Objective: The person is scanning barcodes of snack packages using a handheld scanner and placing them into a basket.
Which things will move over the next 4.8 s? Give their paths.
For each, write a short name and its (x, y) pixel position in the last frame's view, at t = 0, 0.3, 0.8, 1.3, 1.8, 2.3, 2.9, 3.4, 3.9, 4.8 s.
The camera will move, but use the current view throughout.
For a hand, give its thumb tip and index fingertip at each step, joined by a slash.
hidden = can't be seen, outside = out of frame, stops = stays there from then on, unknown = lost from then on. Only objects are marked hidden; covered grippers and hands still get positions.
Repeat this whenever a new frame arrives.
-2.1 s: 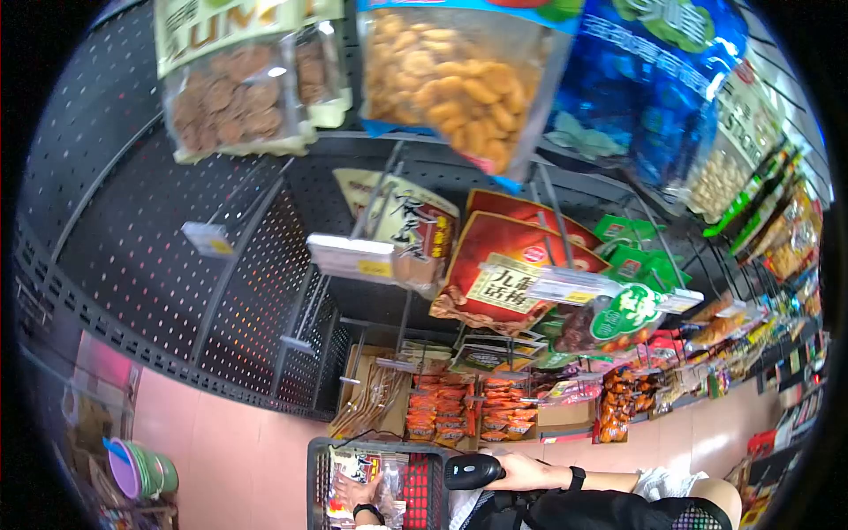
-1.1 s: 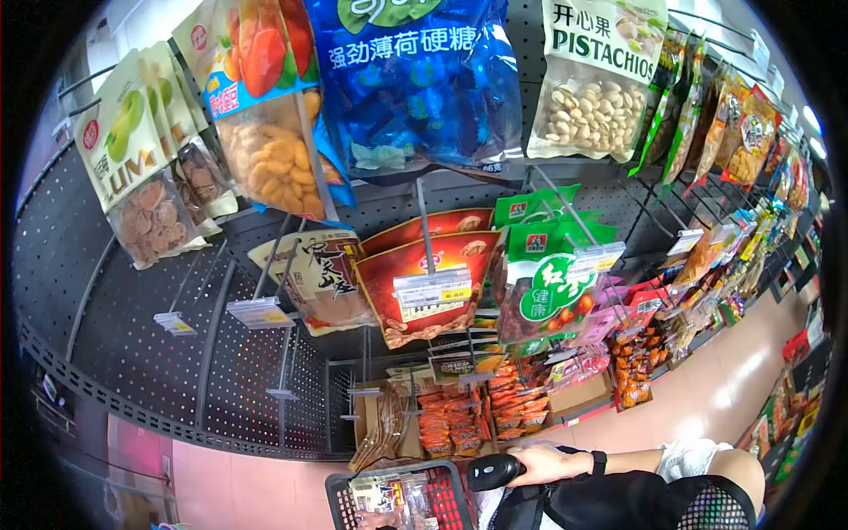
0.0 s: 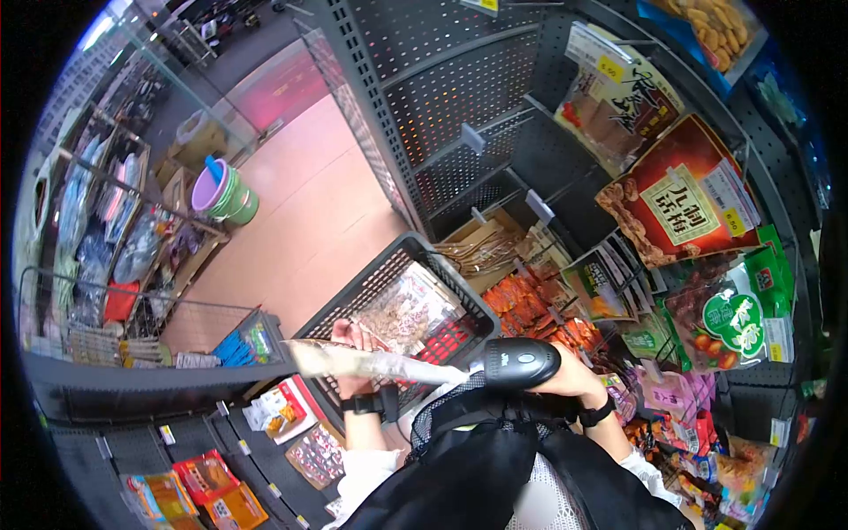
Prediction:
black handheld barcode scanner: (519, 363) (476, 387) (525, 323) (580, 358) (577, 379) (582, 391) (485, 366) (495, 329) (422, 320) (559, 288)
pale green hawthorn slice packet: (371, 363) (353, 381) (463, 251) (564, 143) (588, 141) (605, 115) stops
clear striped-top bag of dried plums: (404, 310) (404, 310) (404, 310) (404, 310) (404, 310) (404, 310) (413, 299) (402, 317) (294, 350) (507, 75)
left hand: (337, 338)/(344, 318) (349, 337)/(357, 339) (438, 219)/(435, 205) (545, 100)/(544, 90) (562, 90)/(564, 87) (433, 133)/(428, 129) (418, 287)/(398, 277) (378, 312)/(373, 310) (254, 313)/(255, 319) (460, 19)/(462, 30)
right hand: (522, 386)/(512, 353) (488, 406)/(469, 375) (521, 344)/(526, 318) (569, 372)/(574, 360) (565, 394)/(575, 381) (566, 402)/(570, 396) (478, 382)/(482, 369) (485, 341)/(488, 328) (433, 342)/(418, 313) (551, 302)/(550, 296)

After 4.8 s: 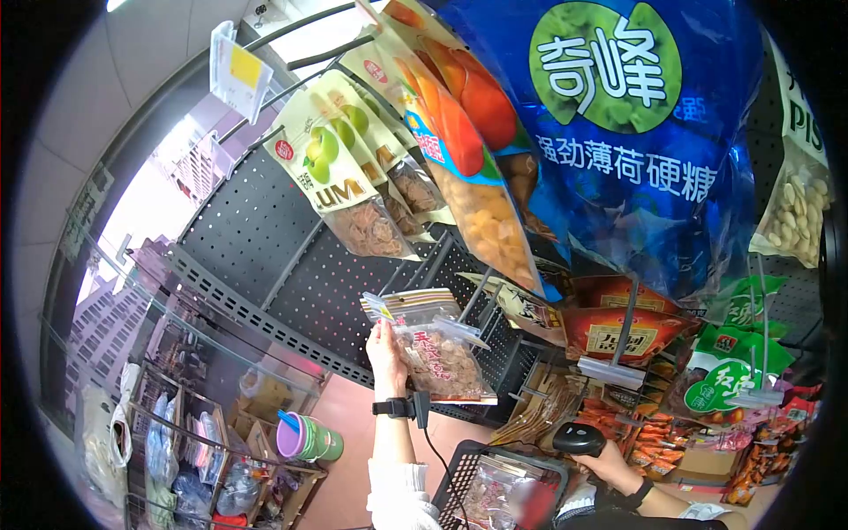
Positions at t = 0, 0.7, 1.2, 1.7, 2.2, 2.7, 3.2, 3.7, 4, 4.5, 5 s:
black handheld barcode scanner: (578, 440) (588, 437) (584, 447) (558, 485) (553, 488) (525, 467) (507, 486) (578, 446) (579, 448) (581, 444) (570, 449)
clear striped-top bag of dried plums: (435, 350) (439, 339) (474, 264) stops
clear striped-top bag of dried plums: (496, 490) (496, 490) (496, 490) (496, 490) (509, 485) outside (419, 522) (437, 348) (439, 337) (445, 345) (436, 347)
left hand: (387, 313)/(394, 319) (390, 298)/(400, 299) (434, 387)/(435, 386) (487, 493)/(461, 493) (521, 493)/(513, 487) (392, 527)/(398, 529) (411, 501)/(417, 501) (409, 342)/(406, 352) (404, 322)/(410, 319) (412, 322)/(414, 323) (408, 326)/(407, 332)
right hand: (574, 455)/(575, 448) (583, 450)/(584, 445) (579, 456)/(579, 449) (555, 498)/(555, 489) (552, 499)/(551, 490) (531, 483)/(524, 474) (513, 502)/(507, 487) (576, 460)/(576, 449) (578, 462)/(579, 449) (581, 458)/(581, 447) (570, 460)/(570, 451)

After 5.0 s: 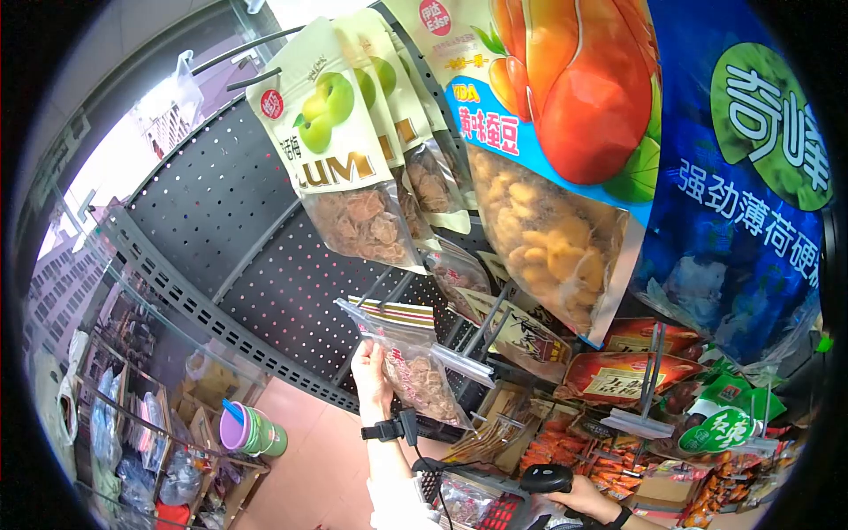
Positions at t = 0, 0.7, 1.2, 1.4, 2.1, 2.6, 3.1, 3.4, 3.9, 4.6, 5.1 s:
black handheld barcode scanner: (546, 480) (547, 478) (545, 474) (544, 475) (542, 477) (546, 484) (511, 519) (515, 522) (525, 505) (473, 521) (540, 470)
clear striped-top bag of dried plums: (411, 366) (403, 367) (415, 363) (415, 362) (419, 353) (446, 297) stops
clear striped-top bag of dried plums: (464, 501) (464, 501) (464, 501) (464, 501) (464, 501) (464, 501) (464, 501) (465, 498) (441, 528) outside (418, 397)
left hand: (381, 339)/(380, 345) (371, 344)/(373, 343) (378, 335)/(382, 335) (377, 339)/(380, 337) (388, 334)/(386, 333) (394, 410)/(396, 406) (449, 518)/(425, 511) (465, 492)/(440, 482) (423, 528)/(424, 526) (358, 524)/(365, 520) (373, 371)/(377, 374)
right hand: (546, 492)/(545, 482) (545, 490)/(544, 481) (545, 487)/(543, 478) (545, 493)/(544, 482) (544, 494)/(541, 477) (541, 498)/(541, 493) outside/(509, 524) outside/(514, 527) (522, 523)/(520, 511) outside/(474, 521) (539, 485)/(537, 469)

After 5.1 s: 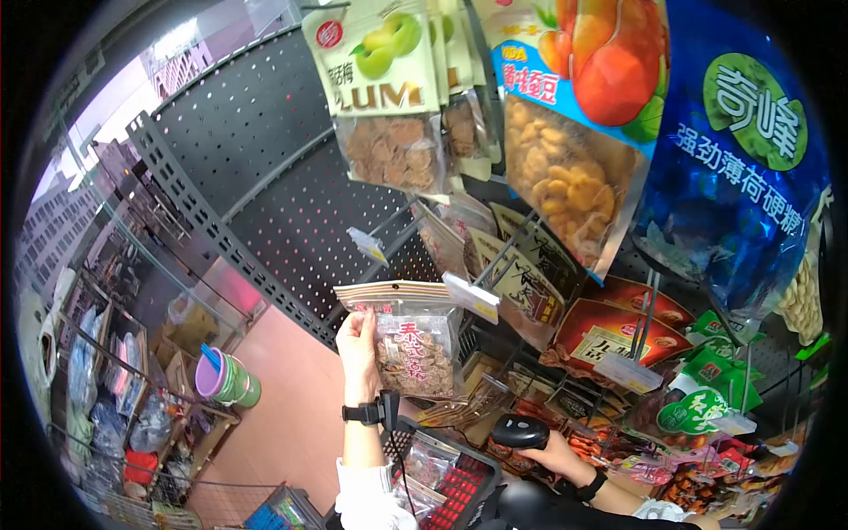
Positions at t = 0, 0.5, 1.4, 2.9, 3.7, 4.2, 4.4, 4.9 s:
black handheld barcode scanner: (519, 433) (524, 434) (516, 454) (484, 494) (512, 514) (539, 470) (540, 463) (538, 457)
clear striped-top bag of dried plums: (411, 342) (418, 313) (438, 259) stops
clear striped-top bag of dried plums: (416, 498) (416, 498) hidden (416, 506) (393, 520) (413, 403) (408, 352) (409, 322)
left hand: (371, 309)/(374, 313) (375, 265)/(384, 269) (373, 320)/(373, 317) (400, 516)/(402, 509) (392, 490)/(405, 492) (373, 378)/(388, 385) (368, 319)/(379, 329) (371, 280)/(383, 290)
right hand: (517, 449)/(516, 433) (523, 451)/(522, 433) (516, 468)/(514, 455) (485, 507)/(486, 495) (521, 529)/(509, 510) (537, 486)/(536, 472) (537, 479)/(537, 467) (535, 473)/(535, 457)

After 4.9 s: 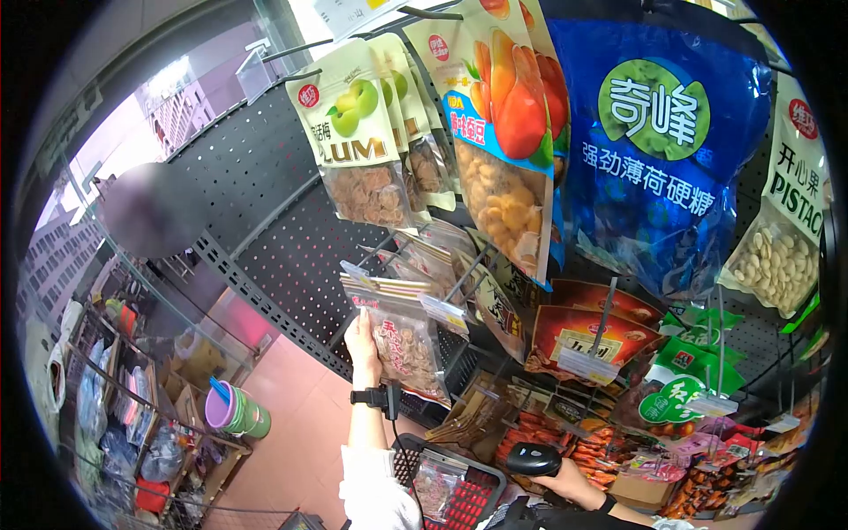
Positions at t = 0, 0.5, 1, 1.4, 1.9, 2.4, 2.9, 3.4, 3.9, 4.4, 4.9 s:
black handheld barcode scanner: (533, 460) (530, 463) (533, 466) (528, 470) (523, 473) (521, 478) (489, 499) (488, 498) (494, 507) outside hidden
clear striped-top bag of dried plums: (401, 342) (397, 325) (404, 329) (407, 325) (408, 328) (421, 299) stops
clear striped-top bag of dried plums: (437, 484) (437, 484) (437, 484) (437, 484) (437, 484) (437, 484) (435, 481) (445, 488) (442, 488) (400, 511) outside
left hand: (364, 306)/(376, 314) (363, 290)/(377, 293) (368, 289)/(381, 292) (366, 289)/(376, 306) (372, 290)/(381, 305) (385, 361)/(382, 358) (432, 498)/(407, 486) (433, 483)/(425, 482) (433, 500)/(428, 495) (397, 528)/(403, 510) (386, 527)/(400, 510)
right hand: (531, 474)/(530, 460) (528, 478)/(529, 464) (530, 482)/(531, 472) (527, 485)/(527, 473) (520, 487)/(523, 475) (519, 492)/(523, 483) (487, 512)/(487, 503) (489, 505)/(490, 501) (493, 519)/(503, 506) outside unknown

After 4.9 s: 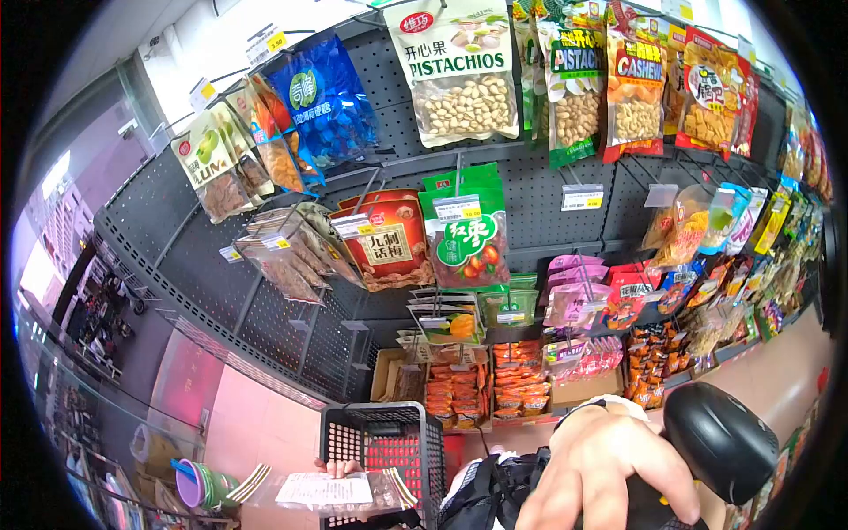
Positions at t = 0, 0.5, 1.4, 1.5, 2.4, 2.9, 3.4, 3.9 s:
black handheld barcode scanner: (719, 440) (442, 442) (383, 429) (405, 409) (458, 348) (450, 354) (444, 360) (438, 389)
clear striped-top bag of dried plums: (325, 489) (281, 479) (292, 441) (318, 424) (284, 296) (276, 290) (283, 288) (282, 280)
left hand: (312, 450)/(315, 428) (273, 416)/(277, 396) (290, 423)/(300, 399) (298, 405)/(308, 387) (252, 287)/(252, 282) (241, 284)/(248, 278) (252, 285)/(250, 283) (398, 443)/(388, 447)
right hand: (689, 522)/outside (457, 529)/(376, 500) (394, 447)/(380, 423) (411, 430)/(403, 407) (454, 369)/(455, 358) (446, 373)/(450, 359) (439, 376)/(440, 364) (433, 401)/(437, 384)

